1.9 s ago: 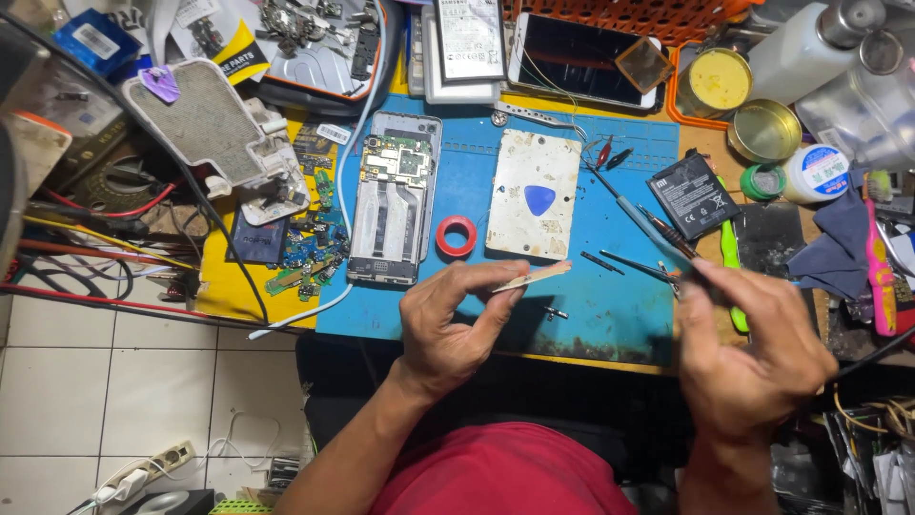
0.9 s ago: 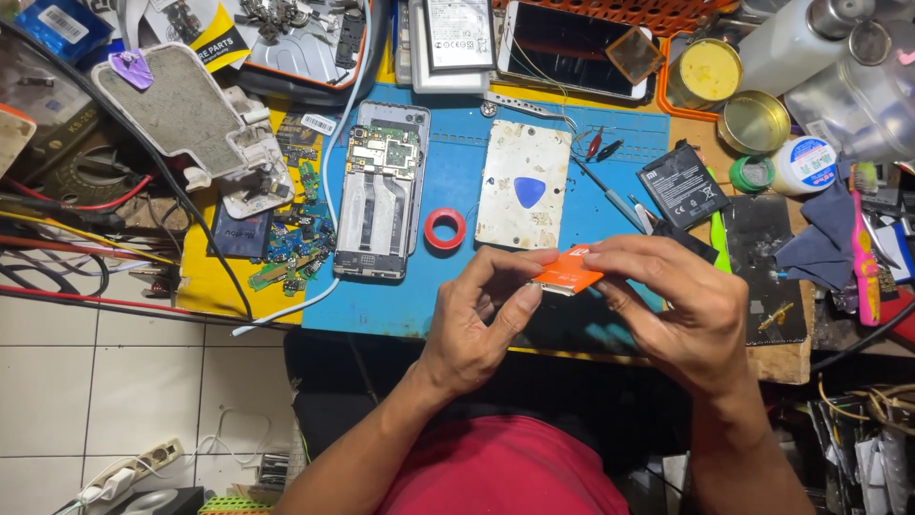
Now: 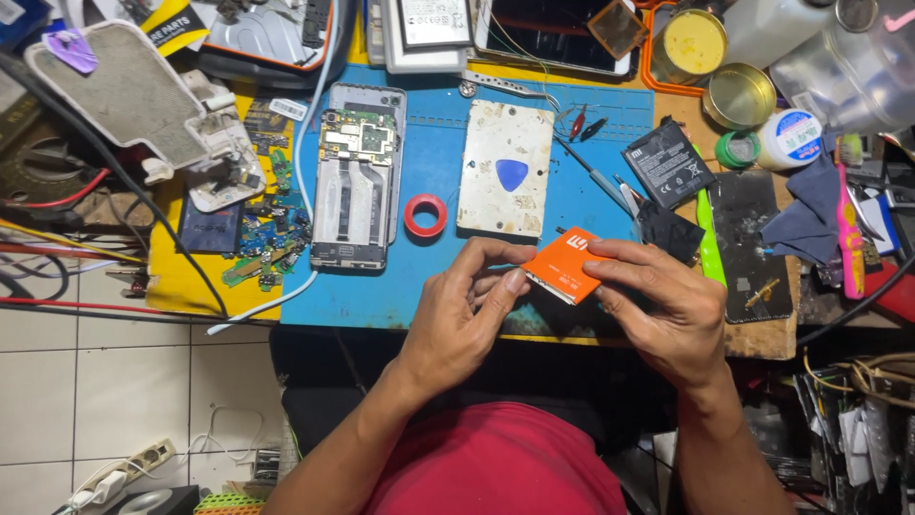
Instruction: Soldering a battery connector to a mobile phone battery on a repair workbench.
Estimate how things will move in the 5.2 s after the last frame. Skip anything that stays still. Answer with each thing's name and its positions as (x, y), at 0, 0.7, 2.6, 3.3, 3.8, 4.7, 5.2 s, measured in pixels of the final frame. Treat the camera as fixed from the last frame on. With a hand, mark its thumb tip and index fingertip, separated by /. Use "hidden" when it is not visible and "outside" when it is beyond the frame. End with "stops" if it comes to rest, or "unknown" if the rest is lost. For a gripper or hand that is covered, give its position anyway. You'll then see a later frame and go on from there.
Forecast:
orange Mi phone battery: (568, 265) (584, 248) stops
red solder wire spool: (425, 216) (437, 217) (516, 274) stops
blue soldering iron: hidden hidden (851, 390) (714, 293) (704, 279) (698, 276) (696, 274)
left hand: (519, 276)/(525, 259) (443, 223)/(438, 187) (531, 264)/(523, 258) (533, 258)/(520, 256) stops
right hand: (590, 279)/(585, 269) (637, 288)/(630, 279) (855, 449)/(864, 438) (697, 269)/(726, 279) (693, 256)/(720, 267) stops

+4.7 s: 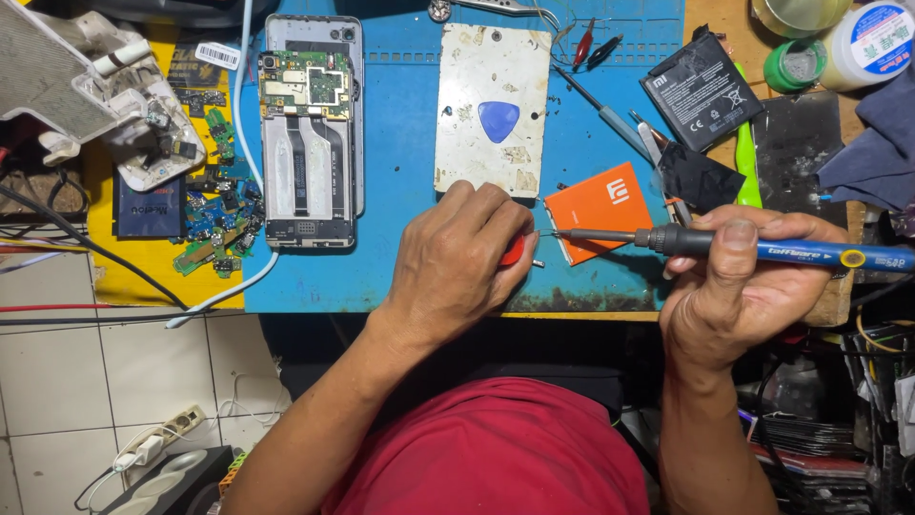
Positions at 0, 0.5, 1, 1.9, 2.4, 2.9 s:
orange Mi phone battery: (598, 213) (598, 213) (598, 213) (598, 213) (601, 214) (619, 209)
red solder wire spool: (512, 250) (512, 249) (513, 248) (475, 262) (444, 255) (412, 248)
blue soldering iron: (746, 249) (745, 247) (743, 248) (758, 256) (846, 295) (893, 339)
left hand: (531, 228)/(516, 229) (529, 227)/(515, 227) (532, 227)/(515, 227) (495, 237)/(478, 240) (573, 220)/(549, 182) (623, 203)/(602, 173)
right hand: (740, 224)/(775, 228) (737, 221)/(771, 228) (740, 223)/(771, 230) (770, 232)/(792, 238) outside outside

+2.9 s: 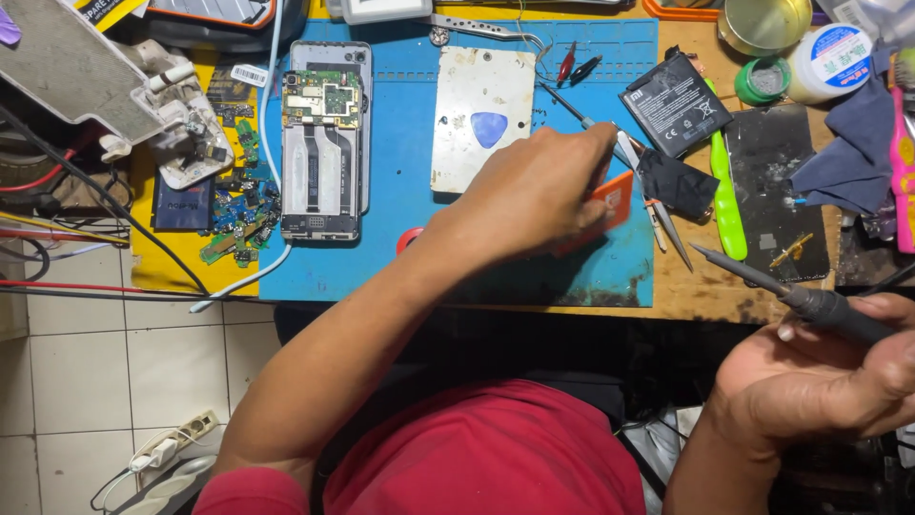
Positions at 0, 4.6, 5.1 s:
orange Mi phone battery: (603, 209) (473, 227) (477, 229)
left hand: (602, 200)/(582, 173) (457, 243)/(476, 168) (462, 243)/(480, 171)

